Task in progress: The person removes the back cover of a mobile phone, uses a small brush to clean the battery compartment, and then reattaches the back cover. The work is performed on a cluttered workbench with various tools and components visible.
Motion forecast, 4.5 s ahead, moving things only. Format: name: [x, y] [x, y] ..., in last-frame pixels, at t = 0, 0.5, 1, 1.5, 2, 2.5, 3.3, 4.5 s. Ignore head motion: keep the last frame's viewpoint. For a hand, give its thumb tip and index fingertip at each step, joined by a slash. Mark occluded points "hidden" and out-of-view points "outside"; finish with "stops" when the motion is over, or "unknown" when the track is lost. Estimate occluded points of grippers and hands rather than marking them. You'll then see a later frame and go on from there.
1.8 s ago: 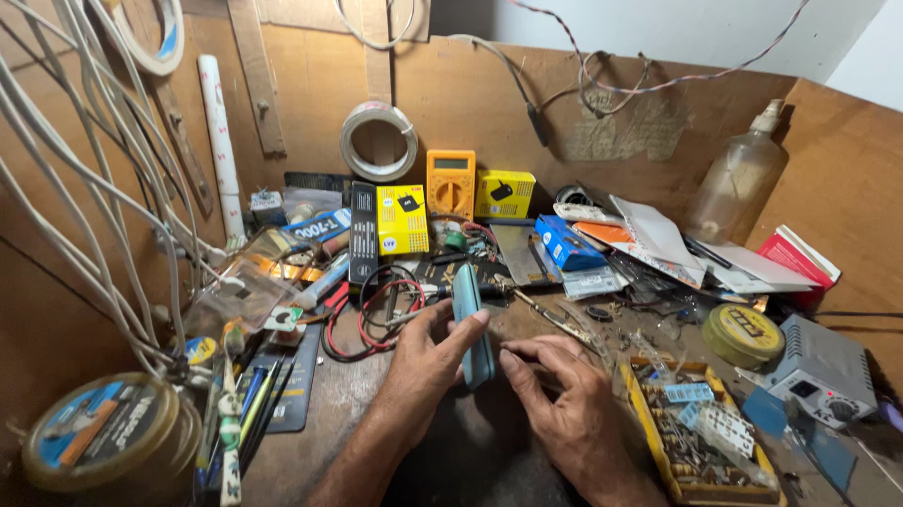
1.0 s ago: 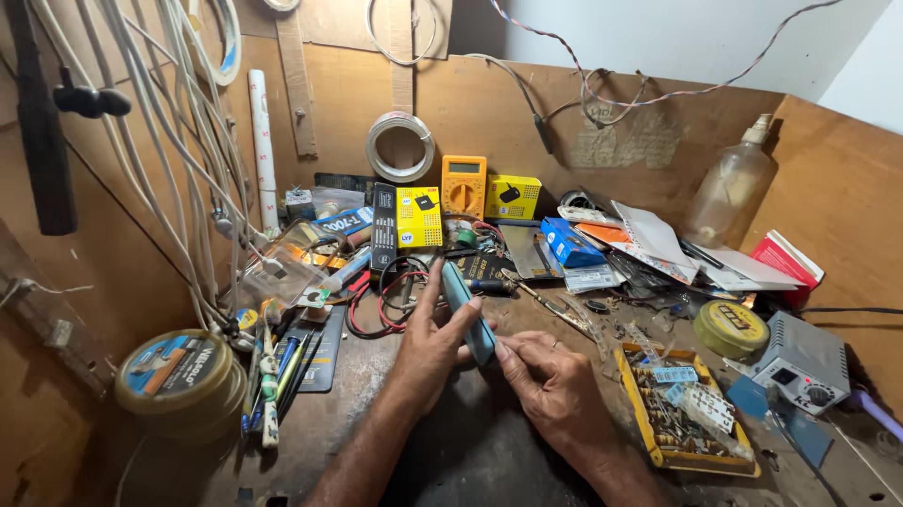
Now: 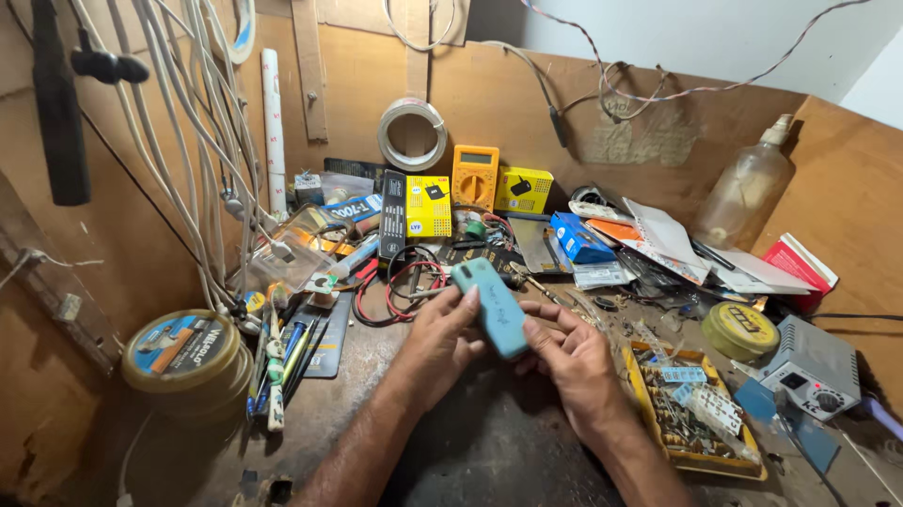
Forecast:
left hand: [473, 288]/[493, 283] [479, 296]/[456, 264] [488, 296]/[459, 257] [505, 308]/[470, 253] [503, 309]/[470, 256] [500, 331]/[467, 256] [488, 321]/[461, 268] [495, 317]/[473, 264]
right hand: [526, 325]/[515, 309] [512, 332]/[506, 312] [514, 343]/[510, 321] [518, 353]/[513, 338] [508, 345]/[517, 338] [514, 341]/[516, 335] [520, 347]/[512, 329] [512, 346]/[514, 319]

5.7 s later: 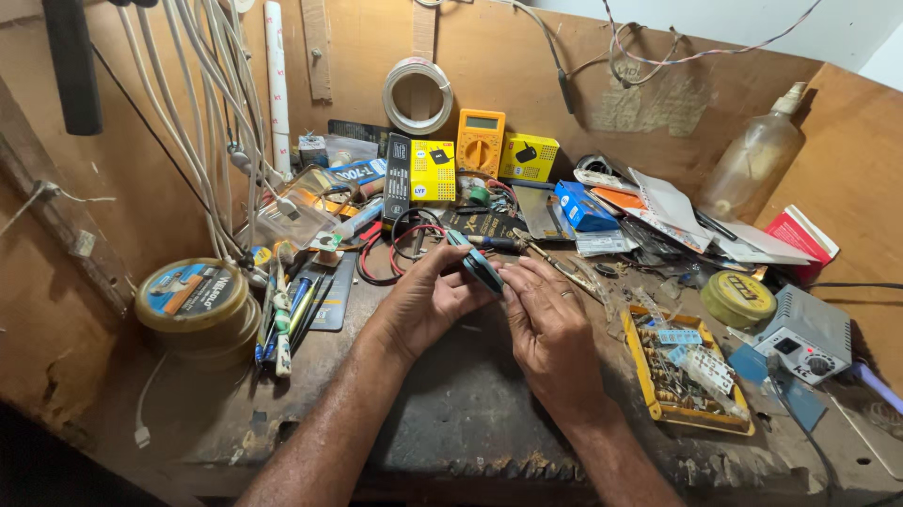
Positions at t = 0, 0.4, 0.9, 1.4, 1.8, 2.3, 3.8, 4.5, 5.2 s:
mobile phone body: [477, 263] [477, 264] [481, 265] [483, 264] [485, 269] [485, 268] [486, 250] [496, 256] [514, 276]
light blue phone back cover: [481, 259] [481, 260] [486, 261] [488, 262] [490, 266] [489, 265] [494, 248] [502, 255] [517, 274]
left hand: [462, 247]/[477, 249] [459, 245]/[469, 248] [463, 248]/[475, 250] [485, 264]/[494, 249] [485, 268]/[494, 252] [486, 273]/[497, 252] [487, 246]/[481, 213] [495, 257]/[483, 210] [512, 279]/[510, 224]
right hand: [504, 291]/[503, 270] [504, 291]/[503, 267] [507, 294]/[503, 260] [505, 290]/[502, 258] [509, 294]/[501, 263] [521, 307]/[504, 266] [513, 289]/[507, 271] [517, 286]/[512, 274] [552, 254]/[537, 270]

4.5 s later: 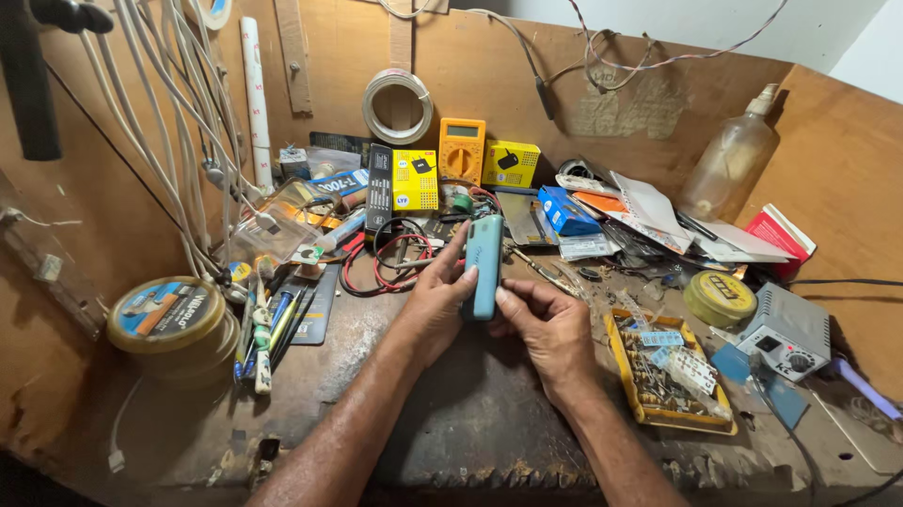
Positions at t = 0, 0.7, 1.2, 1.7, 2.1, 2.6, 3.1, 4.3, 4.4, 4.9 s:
mobile phone body: [480, 268] [498, 287] [472, 270] [461, 260] [465, 251] [470, 229] [474, 229] [471, 245] [472, 245] [477, 258]
light blue phone back cover: [485, 266] [503, 284] [472, 267] [463, 257] [467, 247] [472, 231] [477, 232] [475, 245] [475, 245] [502, 258]
left hand: [478, 269]/[466, 222] [496, 290]/[493, 235] [467, 264]/[467, 253] [445, 246]/[449, 218] [464, 257]/[444, 218] [471, 233]/[451, 199] [480, 247]/[459, 198] [473, 259]/[459, 208] [476, 260]/[460, 210] [481, 270]/[470, 216]
right hand: [501, 298]/[497, 285] [534, 264]/[521, 281] [511, 268]/[508, 276] [462, 306]/[478, 273] [486, 287]/[489, 267] [494, 258]/[494, 245] [496, 273]/[498, 256] [493, 279]/[506, 242] [487, 279]/[492, 257] [535, 260]/[522, 247]

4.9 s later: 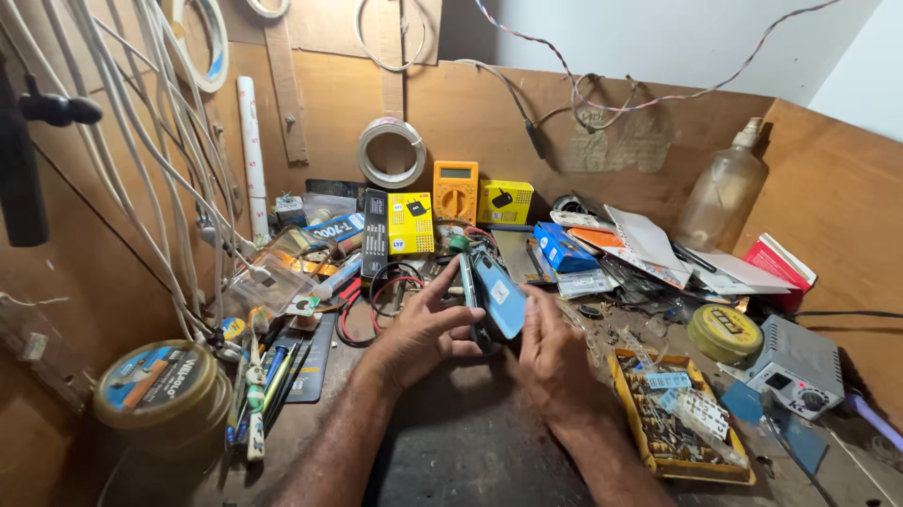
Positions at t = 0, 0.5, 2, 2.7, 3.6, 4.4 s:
mobile phone body: [471, 299] [461, 293] [467, 290] [480, 310] [469, 327] [466, 327]
light blue phone back cover: [498, 293] [525, 287] [524, 303] stops
left hand: [475, 312]/[462, 255] [437, 274]/[456, 246] [400, 253]/[468, 256] [407, 261]/[406, 248] [302, 331]/[301, 318] [287, 295]/[291, 278]
right hand: [529, 301]/[515, 286] [566, 295]/[558, 287] [495, 318]/[508, 300] [468, 348]/[501, 288] [467, 356]/[484, 305] [463, 350]/[480, 312]

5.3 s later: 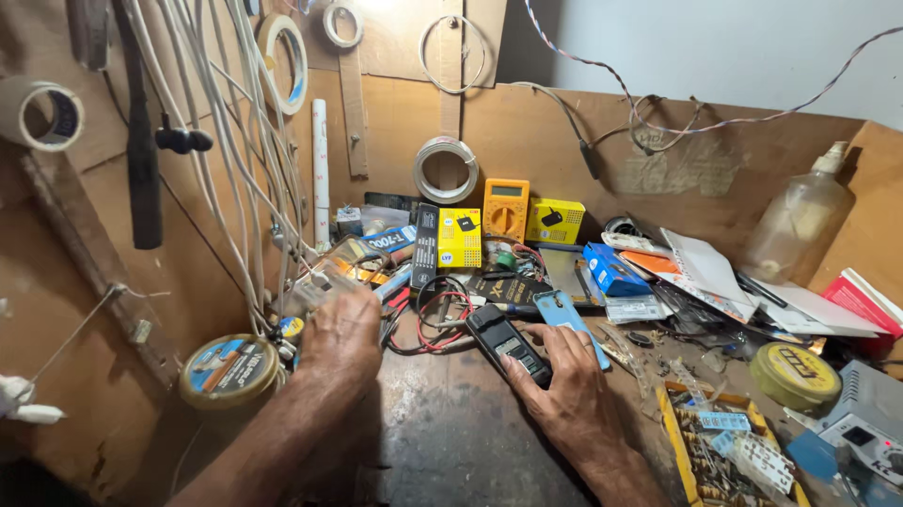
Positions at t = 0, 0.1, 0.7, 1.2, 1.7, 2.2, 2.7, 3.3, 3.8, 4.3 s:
mobile phone body: [508, 345] [510, 347] [510, 348] [510, 348] [510, 348] [519, 353] [486, 321] [490, 294] [488, 297] [483, 303]
thin yellow screwdriver: hidden hidden [526, 327] [533, 319] [595, 308] [584, 301] [593, 305] [552, 287] [539, 279] [513, 299]
left hand: [358, 337]/[362, 315] [374, 306]/[370, 273] [512, 295]/[514, 305] [479, 268]/[471, 261] [456, 288]/[444, 273] [532, 352]/[474, 311] [473, 298]/[479, 300] [457, 264]/[497, 260] [463, 272]/[493, 264] [457, 278]/[480, 261]
right hand: [508, 362]/[526, 332] [511, 352]/[530, 325] [525, 345]/[524, 341] [535, 334]/[527, 338] [588, 317]/[583, 310] [592, 323]/[591, 302] [589, 308]/[596, 308] [552, 296]/[607, 248] [537, 297]/[587, 257] [502, 320]/[545, 272]

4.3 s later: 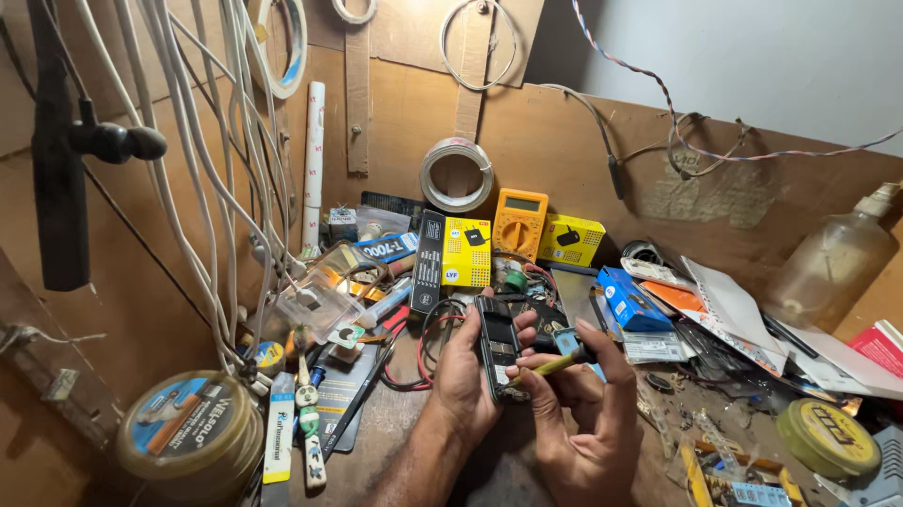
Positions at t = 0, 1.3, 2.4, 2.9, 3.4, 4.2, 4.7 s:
mobile phone body: [501, 349] [499, 351] [524, 345] [504, 329] [493, 334] [500, 340] [503, 346]
thin yellow screwdriver: [553, 366] [539, 366] [626, 348] [617, 346] [607, 348] [568, 355] [575, 358]
left hand: [465, 306]/[491, 287] [464, 311]/[493, 290] [531, 356]/[522, 312] [515, 348]/[502, 304] [505, 345]/[493, 317] [511, 355]/[497, 312] [513, 358]/[501, 317]
right hand: [527, 379]/[585, 325] [527, 375]/[565, 329] [626, 339]/[691, 316] [605, 348]/[666, 313] [594, 350]/[656, 315] [551, 360]/[586, 326] [560, 360]/[597, 319]

